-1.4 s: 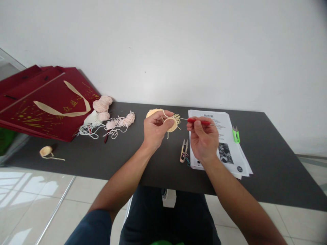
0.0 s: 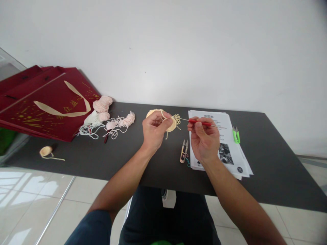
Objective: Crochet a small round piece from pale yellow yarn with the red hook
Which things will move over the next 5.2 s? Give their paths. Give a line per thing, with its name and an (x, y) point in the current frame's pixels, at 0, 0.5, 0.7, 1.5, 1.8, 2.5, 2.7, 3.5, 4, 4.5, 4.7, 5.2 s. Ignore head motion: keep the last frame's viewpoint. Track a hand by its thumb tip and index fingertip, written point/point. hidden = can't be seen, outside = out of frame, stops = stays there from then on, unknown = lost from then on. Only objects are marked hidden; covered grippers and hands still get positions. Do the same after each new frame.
red crochet hook: (200, 122) (200, 123) (200, 123) (200, 123) (201, 123) (198, 123) (196, 123) (195, 122) (196, 122) (203, 125) (204, 125) (193, 137)
left hand: (173, 119)/(169, 118) (173, 119)/(169, 118) (172, 119)/(170, 118) (173, 119)/(169, 117) (172, 119)/(170, 118) (174, 119)/(171, 117) (175, 120)/(171, 109) (177, 121)/(163, 100) (177, 122)/(167, 102) (175, 121)/(166, 103) (175, 121)/(165, 103) (171, 119)/(163, 107)
right hand: (196, 122)/(199, 121) (197, 122)/(199, 121) (196, 122)/(199, 121) (197, 122)/(199, 121) (196, 123)/(199, 122) (194, 123)/(197, 121) (193, 122)/(195, 121) (193, 120)/(193, 121) (193, 120)/(194, 121) (196, 123)/(199, 123) (196, 123)/(199, 124) (183, 134)/(184, 131)

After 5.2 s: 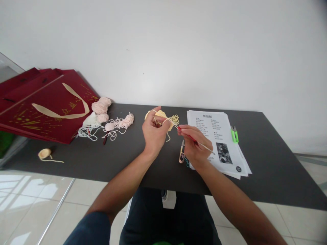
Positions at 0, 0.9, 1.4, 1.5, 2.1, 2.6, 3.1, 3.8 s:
red crochet hook: (191, 137) (197, 123) (203, 125) (203, 124) (194, 121) (192, 123) (188, 138) (195, 123)
small round pale yellow crochet piece: (169, 125) (175, 128) stops
left hand: (169, 120)/(161, 108) (176, 125)/(167, 106) (173, 125)/(166, 104) (173, 125)/(167, 105) (175, 125)/(171, 108) (175, 122)/(165, 102) (175, 120)/(164, 104) (176, 124)/(170, 107)
right hand: (181, 135)/(181, 132) (192, 122)/(195, 122) (193, 124)/(197, 124) (193, 123)/(199, 123) (191, 120)/(192, 121) (190, 121)/(191, 121) (179, 135)/(179, 130) (192, 122)/(194, 123)

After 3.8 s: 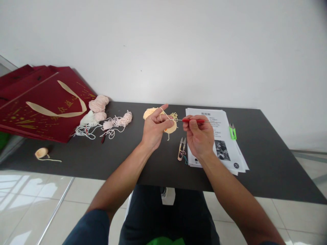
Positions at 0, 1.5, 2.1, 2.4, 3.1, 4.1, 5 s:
red crochet hook: (193, 120) (196, 123) (188, 120) (187, 121) (199, 123) (189, 132) (200, 125)
small round pale yellow crochet piece: (172, 127) (163, 129) (170, 125) (171, 126) (169, 126) (168, 122) (173, 130)
left hand: (175, 122)/(168, 105) (166, 128)/(174, 116) (174, 121)/(168, 104) (174, 121)/(168, 105) (171, 121)/(168, 107) (170, 117)/(163, 108) (176, 125)/(170, 108)
right hand: (190, 119)/(193, 120) (193, 122)/(195, 122) (188, 118)/(186, 118) (187, 118)/(186, 118) (192, 120)/(194, 122) (180, 130)/(180, 126) (189, 124)/(192, 124)

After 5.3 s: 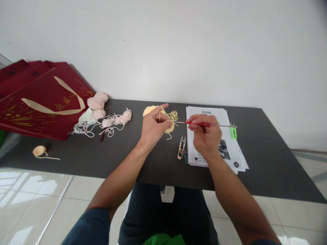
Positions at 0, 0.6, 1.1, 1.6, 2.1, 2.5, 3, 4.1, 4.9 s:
red crochet hook: (201, 124) (197, 118) (191, 118) (188, 128) (194, 119) (201, 120) (197, 120) (190, 119) (199, 122)
small round pale yellow crochet piece: (170, 127) (171, 126) (171, 125) (171, 123) (170, 124) (165, 122) (162, 124) (171, 125) (170, 124)
left hand: (172, 123)/(168, 104) (174, 123)/(171, 105) (176, 119)/(170, 104) (175, 116)/(163, 99) (175, 119)/(169, 103) (172, 120)/(168, 101) (167, 122)/(172, 108) (174, 122)/(169, 104) (172, 119)/(166, 105)
right hand: (191, 122)/(193, 123) (196, 116)/(197, 118) (189, 116)/(190, 116) (181, 126)/(181, 119) (191, 118)/(194, 116) (195, 119)/(198, 119) (194, 119)/(196, 119) (187, 118)/(189, 119) (193, 121)/(196, 121)

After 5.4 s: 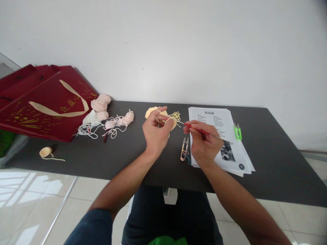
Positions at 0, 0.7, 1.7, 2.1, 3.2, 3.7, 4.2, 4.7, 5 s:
red crochet hook: (200, 131) (194, 127) (206, 122) (199, 118) (189, 135) (198, 121) (199, 120) stops
left hand: (173, 119)/(167, 108) (174, 116)/(169, 104) (175, 124)/(171, 105) (176, 123)/(173, 107) (176, 117)/(169, 103) (181, 123)/(174, 107) (180, 122)/(174, 105) (175, 121)/(171, 104) (170, 125)/(172, 105)
right hand: (191, 127)/(192, 127) (187, 126)/(188, 121) (197, 121)/(202, 121) (196, 116)/(197, 117) (179, 134)/(179, 128) (192, 120)/(197, 119) (194, 119)/(198, 119) (197, 118)/(201, 118) (195, 121)/(199, 121)

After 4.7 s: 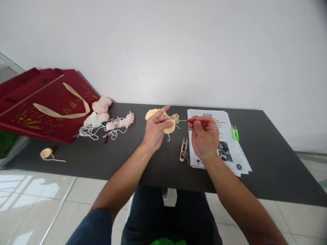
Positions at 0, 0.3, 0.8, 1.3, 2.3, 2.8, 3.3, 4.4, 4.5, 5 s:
red crochet hook: (199, 121) (199, 123) (197, 123) (190, 122) (187, 116) (191, 121) (191, 121) (199, 124) (198, 126) (197, 122)
left hand: (175, 123)/(170, 106) (170, 126)/(171, 108) (169, 128)/(175, 117) (176, 124)/(171, 105) (177, 122)/(172, 110) (179, 123)/(173, 110) (179, 123)/(169, 108) (175, 121)/(167, 107) stops
right hand: (195, 120)/(199, 120) (193, 122)/(197, 122) (193, 122)/(195, 122) (187, 120)/(188, 119) (183, 116)/(186, 115) (184, 120)/(185, 119) (185, 120)/(186, 120) (188, 123)/(193, 122) (187, 124)/(190, 123) (189, 121)/(192, 120)

